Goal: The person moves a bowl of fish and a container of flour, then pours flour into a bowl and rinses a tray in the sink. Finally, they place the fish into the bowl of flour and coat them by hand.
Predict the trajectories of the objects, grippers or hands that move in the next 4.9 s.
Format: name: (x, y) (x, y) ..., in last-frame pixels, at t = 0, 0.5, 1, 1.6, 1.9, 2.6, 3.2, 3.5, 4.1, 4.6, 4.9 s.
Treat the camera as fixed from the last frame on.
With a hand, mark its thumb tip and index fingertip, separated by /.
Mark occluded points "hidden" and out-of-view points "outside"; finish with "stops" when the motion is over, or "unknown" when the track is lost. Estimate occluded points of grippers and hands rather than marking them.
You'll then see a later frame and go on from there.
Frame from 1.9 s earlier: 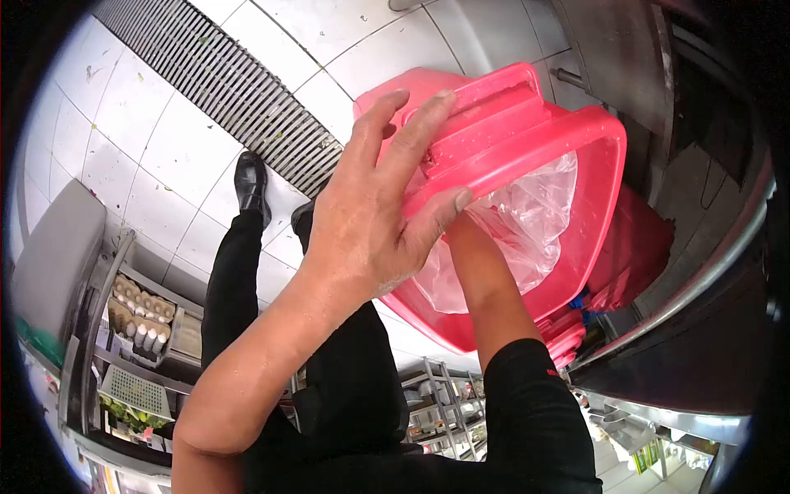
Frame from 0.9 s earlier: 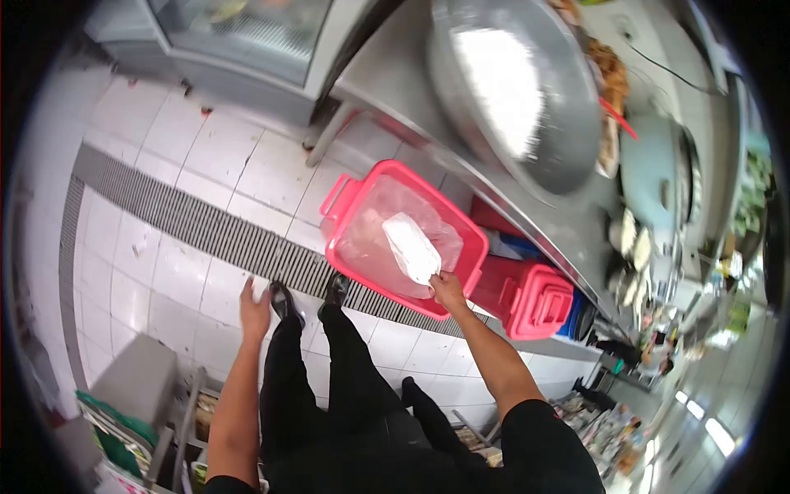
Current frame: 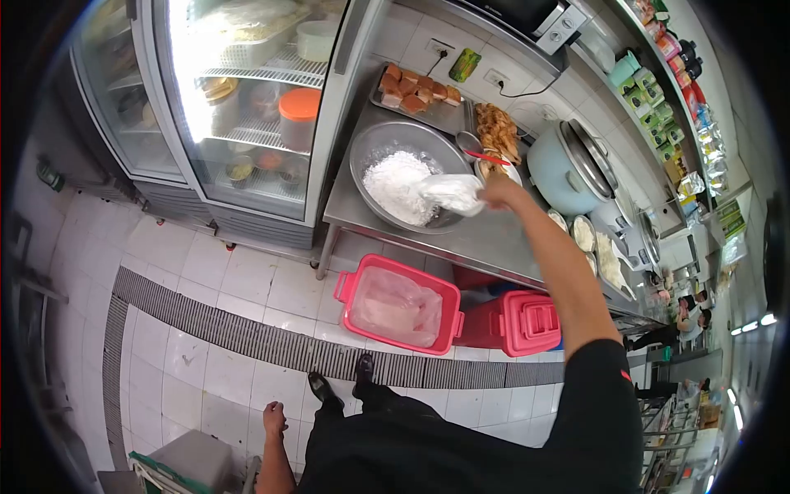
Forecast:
white flour scoop: (454, 193) (429, 150) (467, 183) (445, 322) (402, 316) (396, 311) (391, 307) (419, 311) (489, 238) (443, 154) (442, 154)
left hand: (280, 405)/(279, 403) (276, 428)/(277, 428) (271, 382)/(271, 381) (332, 318)/(322, 310) (345, 299)/(332, 291) (351, 303)/(340, 296) (341, 303)/(327, 294) (294, 407)/(283, 403) (292, 423)/(290, 422) (282, 428)/(282, 427) (282, 433)/(284, 434)
right hand: (482, 196)/(492, 203) (449, 140)/(449, 140) (480, 205)/(478, 215) (462, 331)/(464, 339) (412, 317)/(418, 317) (379, 310)/(385, 311) (406, 315)/(408, 323) (439, 326)/(440, 335) (519, 262)/(519, 276) (461, 144)/(462, 144) (465, 148)/(467, 146)

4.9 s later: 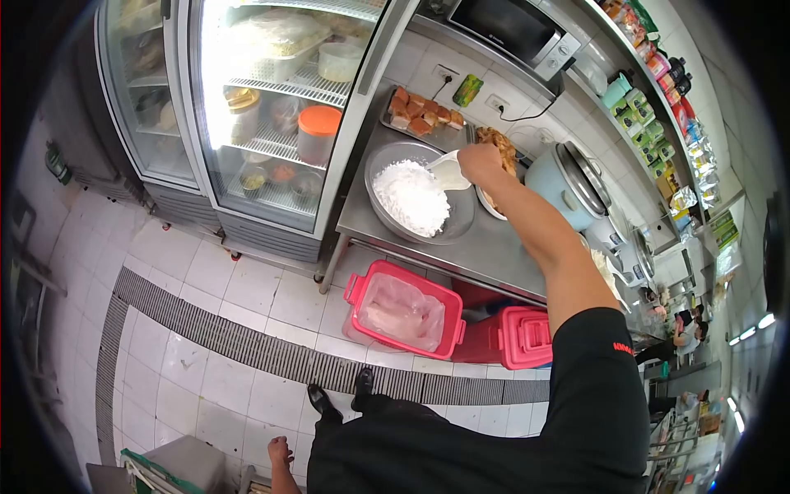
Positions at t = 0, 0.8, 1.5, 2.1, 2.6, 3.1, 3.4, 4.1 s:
white flour scoop: (449, 170) (482, 315) (413, 334) (406, 327) (400, 321) (427, 332) (467, 320) (453, 203)
left hand: (284, 437)/(285, 439) (314, 344)/(312, 348) (358, 304)/(347, 297) (357, 305)/(346, 297) (357, 304)/(346, 296) (289, 402)/(277, 397) (276, 453)/(271, 454) (282, 428)/(279, 427)
right hand: (470, 166)/(472, 164) (495, 316)/(495, 327) (406, 323)/(408, 322) (379, 327)/(383, 329) (388, 319)/(391, 325) (441, 329)/(443, 338) (495, 325)/(497, 336) (476, 203)/(484, 208)

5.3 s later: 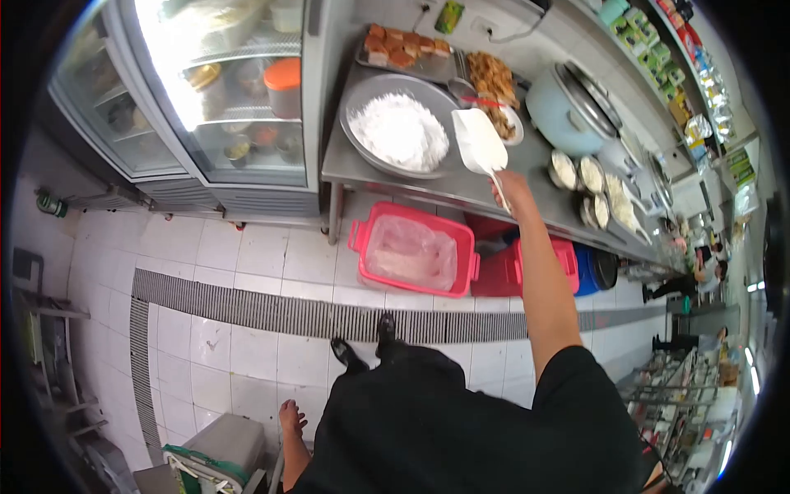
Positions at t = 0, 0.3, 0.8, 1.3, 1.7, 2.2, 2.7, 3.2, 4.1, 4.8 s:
white flour scoop: (479, 142) (463, 259) (400, 263) (400, 263) (400, 263) hidden hidden hidden hidden hidden
red plastic bin lid: (562, 266) (562, 266) (562, 266) (544, 272) (524, 267) (423, 248) (419, 246) (419, 246) hidden hidden
steel bowl of flour: (401, 126) (401, 126) (401, 126) (401, 126) (401, 126) (401, 126) (401, 126) (401, 131) (214, 239) (79, 325)
left hand: (292, 402)/(292, 400) (284, 397)/(282, 396) (323, 362)/(315, 363) (375, 356)/(358, 358) (363, 347)/(351, 346) (268, 360)/(262, 359) (286, 316)/(286, 319) (381, 159)/(380, 162) (160, 327)/(153, 307) (75, 382)/(75, 379)
right hand: (493, 174)/(490, 187) (485, 266)/(479, 277) (540, 268)/(544, 271) (556, 263)/(560, 263) (539, 260)/(542, 260) (428, 245)/(433, 248) (434, 251)/(446, 249) (461, 288)/(458, 287) (252, 186)/(255, 168) (61, 280)/(60, 272)

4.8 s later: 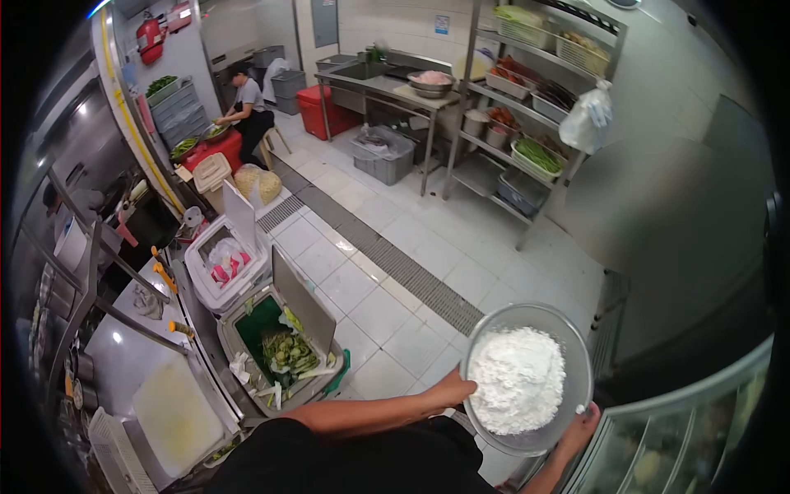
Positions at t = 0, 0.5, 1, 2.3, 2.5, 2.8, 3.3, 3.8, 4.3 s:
steel bowl of flour: (526, 379) (445, 228) (437, 158) (374, 72) (381, 75) (383, 75) stops
left hand: (473, 388)/(478, 365) (408, 239)/(405, 233) (405, 157)/(404, 159) (358, 80)/(358, 83) (363, 82)/(364, 85) (363, 78)/(364, 83) (369, 73)/(371, 78) (386, 74)/(386, 78) (381, 73)/(382, 77)
right hand: (581, 409)/(590, 405) (504, 223)/(508, 216) (482, 154)/(484, 151) (427, 160)/(434, 165) (437, 137)/(440, 139) (447, 92)/(449, 95) (429, 86)/(436, 89) (424, 84)/(431, 88) (422, 82)/(429, 87)

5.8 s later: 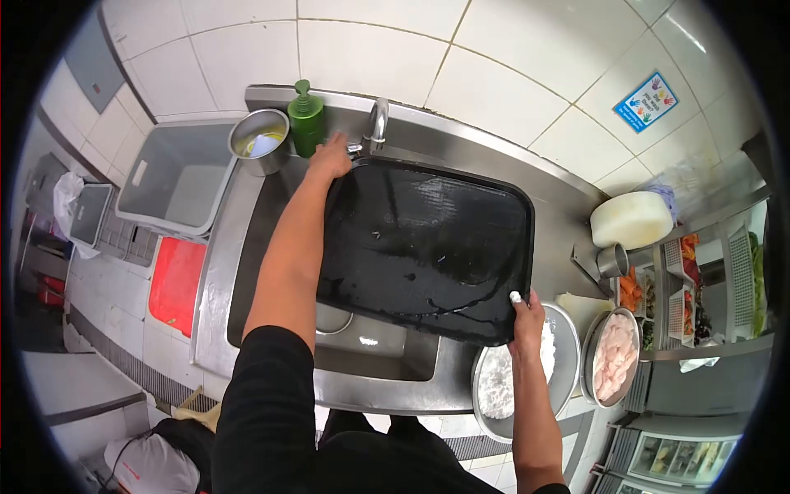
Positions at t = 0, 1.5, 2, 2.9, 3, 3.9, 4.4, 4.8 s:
black rectangular tray: (426, 249) (313, 244) (284, 251) (499, 237) (495, 245) (499, 237) stops
left hand: (345, 155)/(341, 138) (293, 210)/(297, 192) (249, 241)/(258, 211) (451, 207)/(450, 198) (447, 215)/(444, 210) (343, 141)/(343, 137) (407, 285)/(412, 291) (489, 348)/(490, 328)
right hand: (513, 295)/(514, 282) (346, 150)/(346, 161) (363, 178)/(367, 184) (583, 411)/(582, 404) (582, 440)/(581, 434) outside (556, 464)/(554, 464) (626, 386)/(633, 385)

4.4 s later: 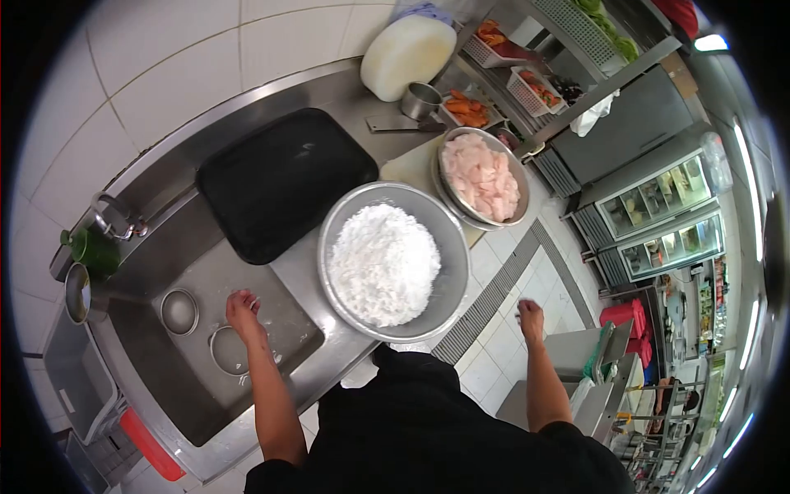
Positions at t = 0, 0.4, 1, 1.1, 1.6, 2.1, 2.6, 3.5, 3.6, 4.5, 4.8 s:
handful of raw fish slices: (479, 165) (479, 165) (477, 169) (476, 170) (472, 171) (484, 175) (482, 179) (495, 167) (502, 158) (502, 172) (499, 171)
left hand: (233, 291)/(242, 291) (333, 277)/(321, 259) (329, 276)/(317, 270) (330, 275)/(317, 269) (330, 279)/(317, 275) (320, 265)/(315, 259) (328, 250)/(318, 241) (501, 175)/(491, 159) (509, 168)/(499, 153) (496, 185)/(488, 160) (499, 186)/(488, 163)
right hand: (521, 303)/(520, 303) (524, 188)/(532, 182) (515, 186)/(513, 182) (514, 186)/(513, 183) (515, 186)/(511, 181) (521, 209)/(519, 205) (532, 207)/(536, 203) (504, 174)/(495, 163) (508, 165)/(499, 156) (514, 187)/(507, 168) (503, 181)/(495, 164)

